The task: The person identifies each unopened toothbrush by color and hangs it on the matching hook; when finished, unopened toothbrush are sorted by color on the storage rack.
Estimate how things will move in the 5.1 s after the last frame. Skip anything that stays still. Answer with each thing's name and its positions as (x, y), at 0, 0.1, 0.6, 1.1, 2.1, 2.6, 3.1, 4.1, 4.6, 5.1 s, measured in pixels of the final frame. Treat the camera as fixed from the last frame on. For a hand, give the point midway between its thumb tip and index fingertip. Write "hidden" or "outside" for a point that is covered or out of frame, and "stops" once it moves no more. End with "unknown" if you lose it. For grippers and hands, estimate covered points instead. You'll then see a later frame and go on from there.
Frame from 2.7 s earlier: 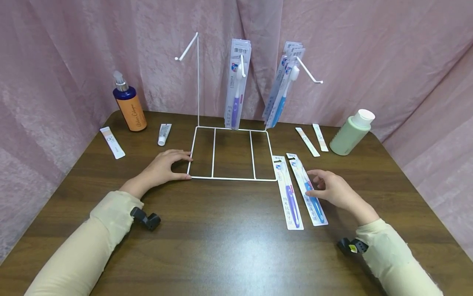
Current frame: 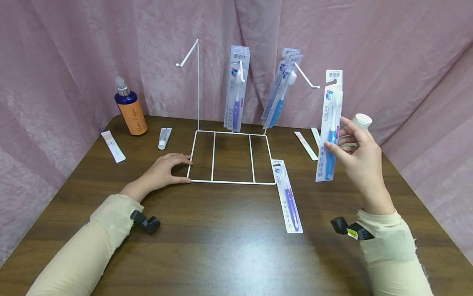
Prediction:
packaged blue toothbrush: (330, 127) (330, 126) (322, 125) (311, 126) (294, 107) (288, 99) (288, 97) (284, 95) stops
right hand: (330, 131) (330, 131) (323, 133) (311, 132) (293, 112) (287, 105) (287, 105) (306, 114) (308, 134) (295, 165)

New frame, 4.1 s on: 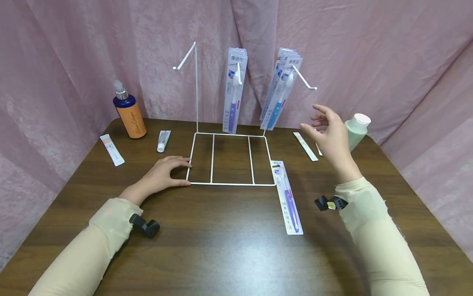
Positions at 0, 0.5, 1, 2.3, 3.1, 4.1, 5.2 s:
packaged purple toothbrush: (286, 197) (286, 197) (286, 197) (290, 197) (299, 191) (299, 189) (323, 149)
right hand: (304, 114) (307, 134) (294, 166) (282, 190) (294, 190) (297, 189) (323, 154)

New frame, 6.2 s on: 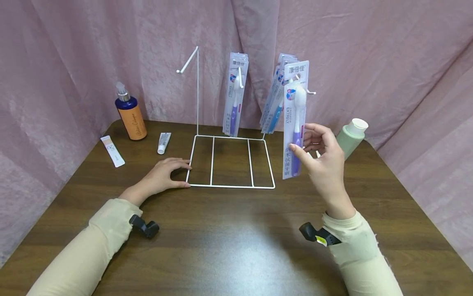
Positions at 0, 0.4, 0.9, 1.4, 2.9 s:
packaged purple toothbrush: (295, 121) (265, 123) (251, 124) (243, 121) (236, 102)
right hand: (295, 137) (269, 136) (254, 135) (246, 131) (235, 116)

